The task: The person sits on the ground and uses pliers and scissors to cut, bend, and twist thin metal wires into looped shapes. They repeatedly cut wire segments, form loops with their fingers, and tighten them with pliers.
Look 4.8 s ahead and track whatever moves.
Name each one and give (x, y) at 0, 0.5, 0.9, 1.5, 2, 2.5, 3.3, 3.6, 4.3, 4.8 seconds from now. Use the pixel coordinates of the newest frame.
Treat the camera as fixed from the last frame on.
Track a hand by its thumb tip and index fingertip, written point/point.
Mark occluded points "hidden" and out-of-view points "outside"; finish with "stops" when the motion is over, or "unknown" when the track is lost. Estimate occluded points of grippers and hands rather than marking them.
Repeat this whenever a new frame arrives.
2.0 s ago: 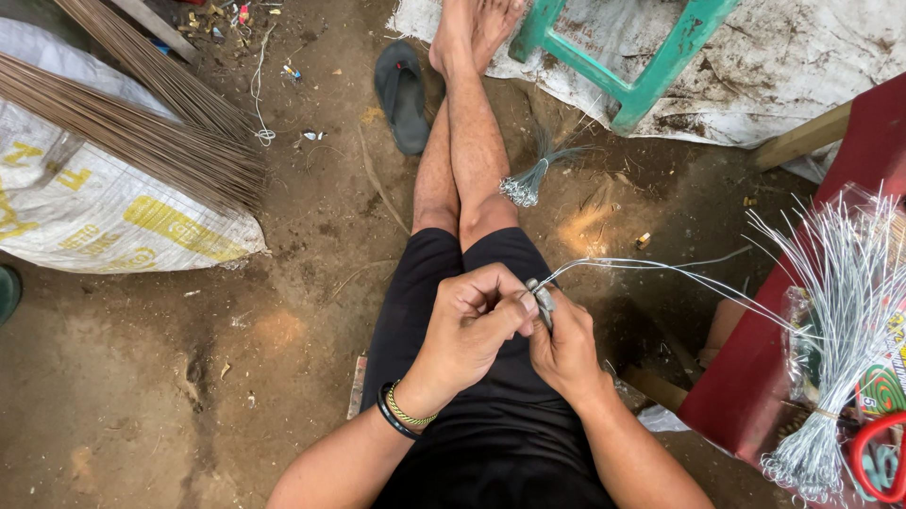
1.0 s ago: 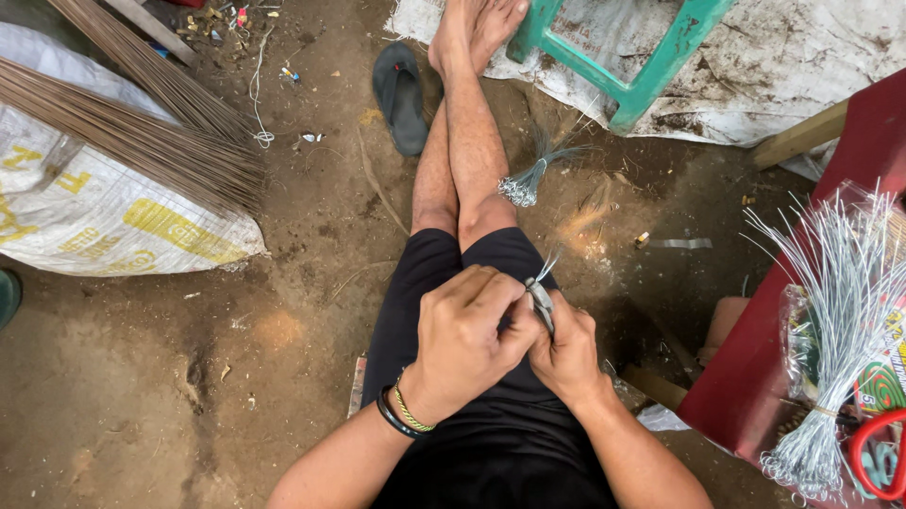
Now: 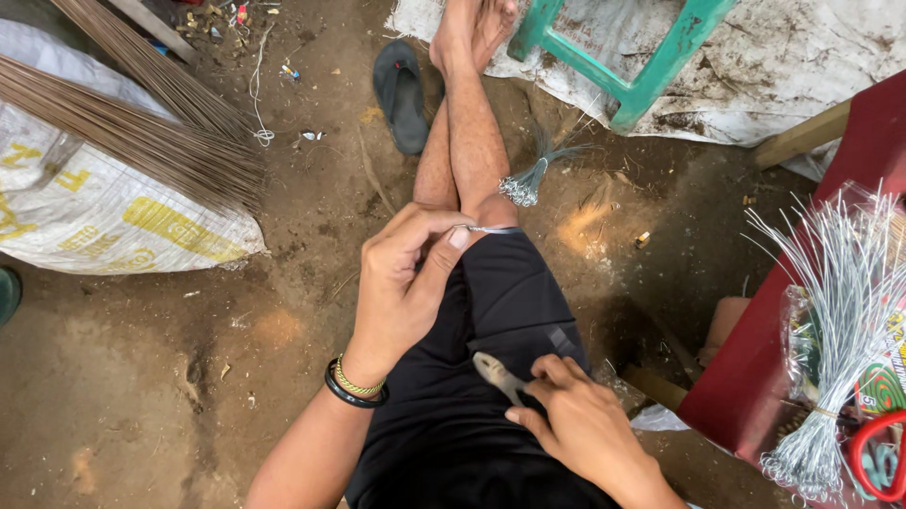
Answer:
thin looped metal wire: (490, 229) (530, 264) (524, 261) (515, 243) (453, 213) (433, 227) (450, 282) (450, 291) (553, 264) (671, 275)
gray metal pliers: (512, 387) (500, 363) stops
left hand: (463, 233)/(469, 226) (508, 251)/(520, 245) (512, 247)/(515, 242) (485, 192)/(496, 197) (373, 116)/(384, 124) (333, 125)/(346, 133) (323, 219)/(313, 210) (491, 284)/(492, 269) (543, 273)/(552, 269) (650, 279)/(665, 276)
right hand: (510, 413)/(523, 377) (540, 276)/(552, 254) (530, 269)/(531, 264) (526, 262)/(520, 253) (520, 280)/(510, 275) (516, 302)/(506, 301) (526, 305)/(522, 304) (535, 295)/(527, 291) (629, 310)/(654, 281) (901, 451)/outside

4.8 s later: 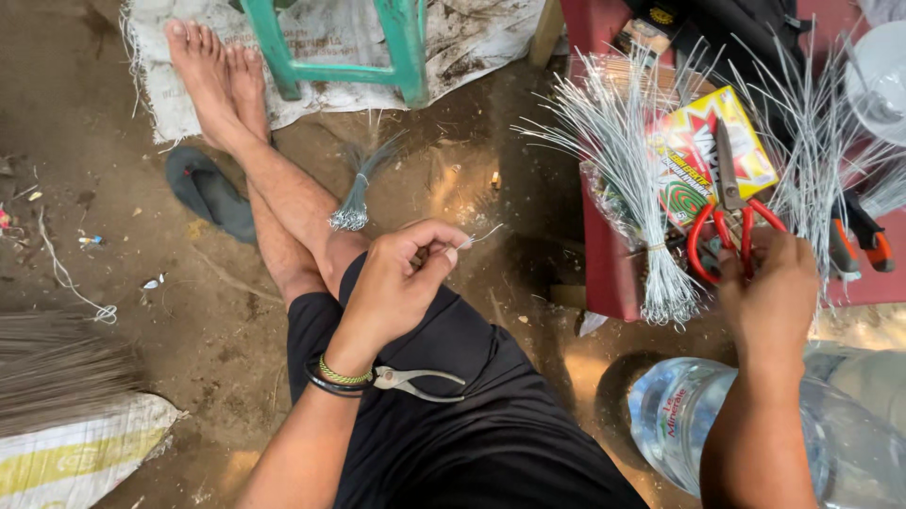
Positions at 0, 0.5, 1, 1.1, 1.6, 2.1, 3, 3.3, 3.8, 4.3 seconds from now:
thin looped metal wire: (466, 242) (449, 248) (440, 256) (439, 261) (417, 297) (418, 305) (422, 311) (426, 305) (330, 297) (458, 270)
red-handled scissors: (732, 202) (774, 208) (604, 279) (532, 309) (437, 330) (453, 327) (464, 330) (472, 303) (669, 257) (721, 205)
left hand: (452, 256)/(463, 246) (439, 261)/(451, 246) (428, 272)/(439, 258) (424, 278)/(436, 263) (405, 308)/(416, 295) (407, 317)/(421, 308) (415, 322)/(424, 310) (417, 317)/(427, 304) (260, 231)/(266, 232) (348, 206)/(346, 205)
right hand: (732, 254)/(755, 244) (763, 246)/(786, 237) (621, 309)/(588, 272) (539, 340)/(517, 293) (444, 364)/(434, 308) (443, 355)/(441, 317) (462, 348)/(452, 323) (468, 327)/(465, 317) (654, 290)/(690, 266) (727, 242)/(740, 231)

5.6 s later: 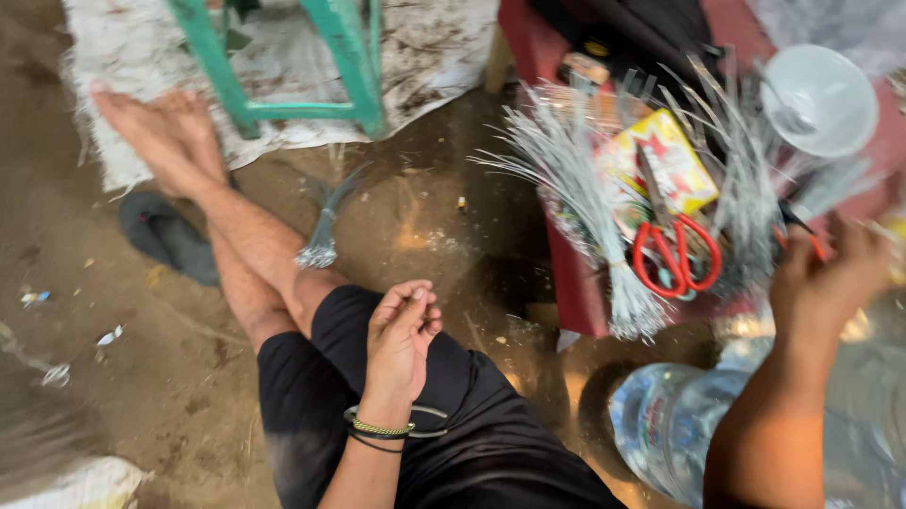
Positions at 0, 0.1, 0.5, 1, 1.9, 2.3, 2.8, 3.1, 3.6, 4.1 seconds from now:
gray metal pliers: (401, 420) (401, 420) (401, 420) (401, 420) (401, 420) (401, 420) (401, 420) (391, 429) (412, 446) (384, 446)
left hand: (420, 294)/(425, 286) (403, 299)/(407, 294) (320, 282)/(322, 280) (334, 272)/(302, 244) (342, 266)/(309, 234) (325, 271)/(311, 247) (337, 428)/(329, 417) (383, 441)/(373, 426) (420, 448)/(411, 427) (398, 442)/(376, 440)
right hand: (805, 236)/(827, 225) (793, 247)/(813, 233) (459, 336)/(456, 320) (440, 360)/(434, 337) (429, 464)/(416, 421) (482, 418)/(476, 382) (424, 488)/(408, 458) (421, 480)/(414, 461) (446, 483)/(431, 461) (517, 415)/(506, 393)

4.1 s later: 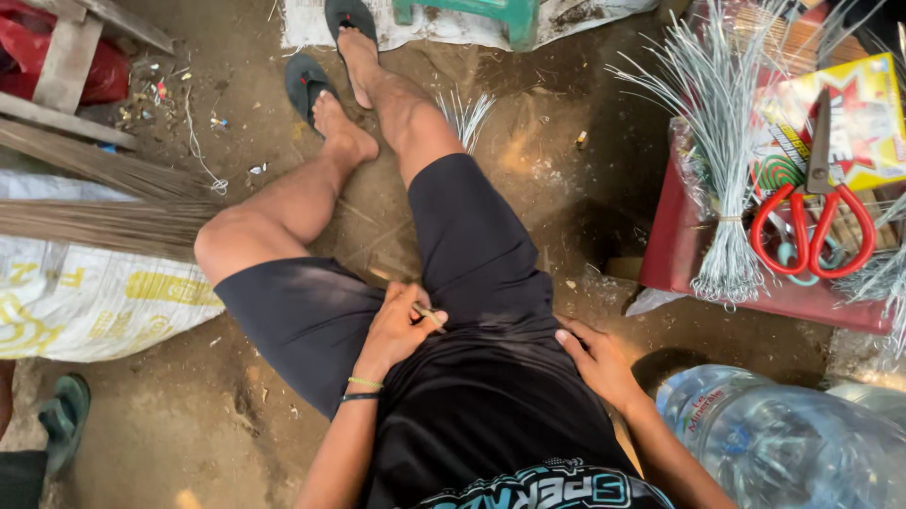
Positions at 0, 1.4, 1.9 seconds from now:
gray metal pliers: (428, 315) (485, 302) (793, 189)
left hand: (441, 316)/(422, 309) (483, 365)/(492, 323) (424, 256)/(419, 219)
right hand: (559, 334)/(554, 314) (487, 347)/(457, 288) (748, 206)/(786, 180)

